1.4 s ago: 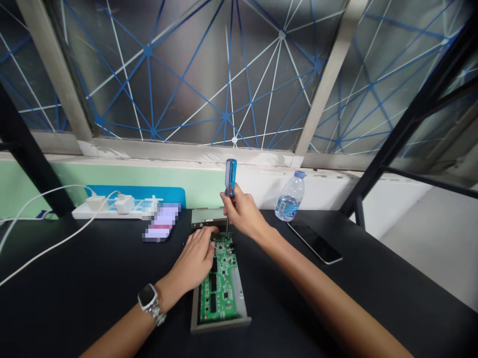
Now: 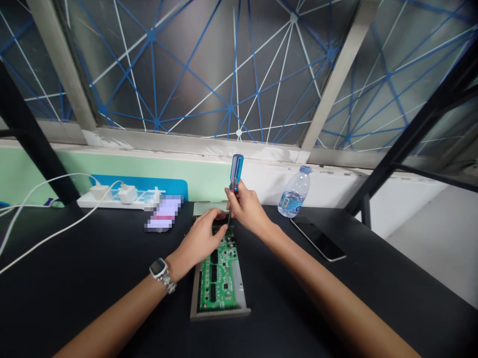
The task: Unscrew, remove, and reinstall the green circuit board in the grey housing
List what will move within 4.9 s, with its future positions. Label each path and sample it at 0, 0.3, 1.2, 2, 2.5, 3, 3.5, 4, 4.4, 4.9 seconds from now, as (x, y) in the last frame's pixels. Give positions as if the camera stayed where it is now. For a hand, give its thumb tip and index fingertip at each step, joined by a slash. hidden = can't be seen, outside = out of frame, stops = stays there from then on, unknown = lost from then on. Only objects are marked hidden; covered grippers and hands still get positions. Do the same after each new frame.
left hand: (226, 225)/(228, 219) (235, 216)/(231, 217) (234, 217)/(239, 221) (238, 214)/(235, 217) (237, 216)/(235, 213) (236, 215)/(233, 218) (235, 216)/(239, 221) (235, 215)/(239, 217) stops
right hand: (227, 192)/(228, 192) (228, 191)/(229, 192) (231, 201)/(226, 201) (227, 202)/(230, 199) (229, 203)/(232, 203) (226, 201)/(235, 200) (229, 202)/(230, 204) (231, 194)/(232, 190) (235, 192)/(237, 189) (236, 193)/(238, 189)

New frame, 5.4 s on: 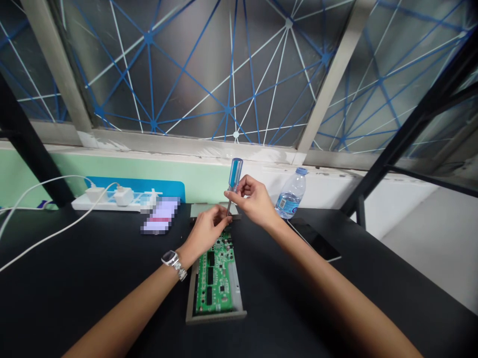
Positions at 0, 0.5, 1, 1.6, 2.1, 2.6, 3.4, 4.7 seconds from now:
blue-handled screwdriver: (232, 189) (232, 189) (227, 188) (232, 189) (231, 189) (229, 184) (271, 270) (272, 283)
grey housing base with green circuit board: (216, 276) (216, 276) (216, 276) (216, 276) (216, 276) (216, 276) (216, 274) (214, 245)
grey housing cover: (212, 210) (212, 210) (212, 210) (212, 210) (212, 210) (212, 210) (212, 210) (251, 215)
left hand: (231, 217)/(230, 218) (230, 218)/(229, 224) (229, 218)/(229, 223) (231, 218)/(234, 225) (231, 218)/(233, 226) (229, 217)/(230, 214) (200, 256)/(191, 264) (204, 226)/(203, 218)
right hand: (227, 193)/(239, 193) (227, 191)/(240, 194) (229, 197)/(232, 189) (232, 195)/(236, 192) (229, 195)/(236, 193) (229, 192)/(236, 186) (257, 247)/(258, 231) (263, 207)/(253, 208)

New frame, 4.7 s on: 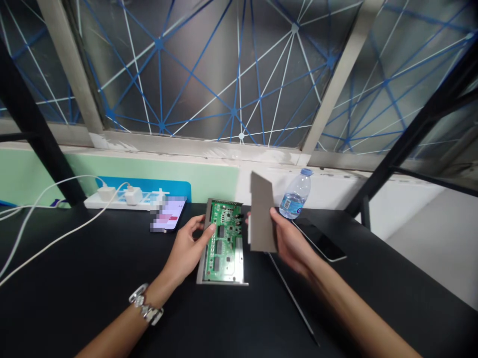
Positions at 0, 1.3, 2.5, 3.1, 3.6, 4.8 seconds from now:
blue-handled screwdriver: (282, 279) (282, 279) (282, 279) (282, 279) (282, 279) (278, 269)
grey housing base with green circuit board: (224, 243) (227, 243) (229, 251) (237, 227) (223, 232) (219, 233)
grey housing cover: (261, 214) (235, 240) (232, 249) (235, 225) (224, 238) hidden
left hand: (214, 225)/(212, 217) (218, 226)/(210, 218) (224, 233)/(217, 218) (199, 221)/(204, 223) (190, 232)/(192, 237) (218, 234)/(220, 238)
right hand: (271, 207)/(260, 207) (251, 229)/(243, 229) (245, 235)/(239, 241) (251, 245)/(246, 212) (251, 252)/(235, 229) (272, 260)/(279, 260)

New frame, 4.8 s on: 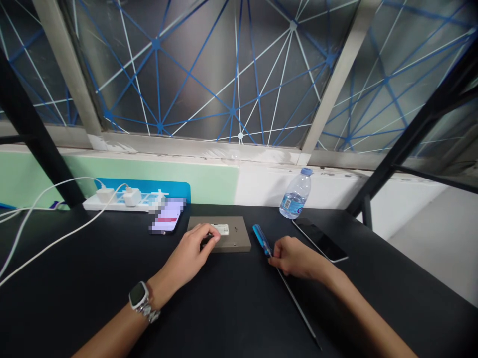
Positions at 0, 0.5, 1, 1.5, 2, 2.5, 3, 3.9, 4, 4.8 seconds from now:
blue-handled screwdriver: (278, 271) (284, 222) (284, 225) (286, 225) (277, 197) (249, 198) (248, 199) (250, 198) (250, 198) (246, 199)
left hand: (217, 236)/(219, 239) (221, 231)/(221, 236) (218, 230)/(221, 234) (218, 230)/(220, 232) (239, 243)/(239, 244) (238, 239)/(239, 242) (242, 235)/(239, 238) (241, 235)/(239, 236) (240, 235)/(241, 237) (242, 235)/(242, 240)
right hand: (273, 261)/(279, 262) (274, 222)/(277, 225) (274, 223)/(277, 224) (275, 222)/(273, 224) (258, 213)/(257, 221) (241, 218)/(244, 228) (237, 218)/(246, 229) (238, 222)/(243, 225) (238, 224)/(238, 218) (238, 221)/(238, 214)

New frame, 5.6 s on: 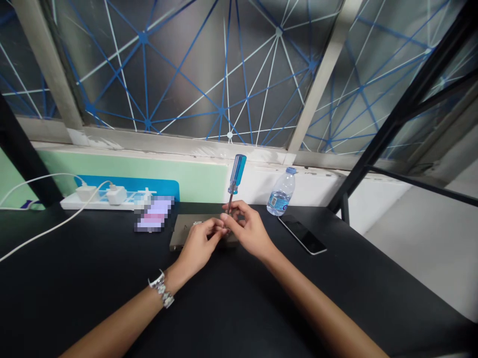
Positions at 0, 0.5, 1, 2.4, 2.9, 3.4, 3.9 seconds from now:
blue-handled screwdriver: (232, 192) (235, 195) (230, 194) (231, 193) (230, 192) (269, 192) (273, 201)
left hand: (226, 230)/(228, 230) (230, 232)/(227, 231) (231, 233)/(232, 228) (230, 233)/(230, 228) (227, 231)/(233, 233) (212, 244)/(224, 240) (216, 248)/(227, 231)
right hand: (223, 217)/(225, 212) (225, 215)/(232, 217) (224, 217)/(227, 219) (224, 218)/(226, 220) (222, 220)/(219, 213) (248, 205)/(245, 205) (255, 204)/(250, 202)

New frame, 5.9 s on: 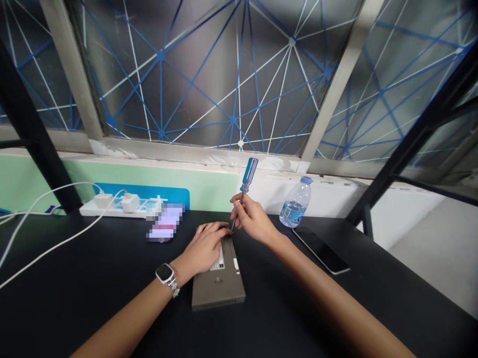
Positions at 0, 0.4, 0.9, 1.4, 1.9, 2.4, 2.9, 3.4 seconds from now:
right hand: (235, 203)/(232, 204) (234, 206)/(229, 205) (227, 213)/(235, 214) (231, 212)/(229, 215) (229, 212)/(237, 215) (228, 213)/(231, 210) (231, 213)/(228, 216) (228, 214)/(236, 216)

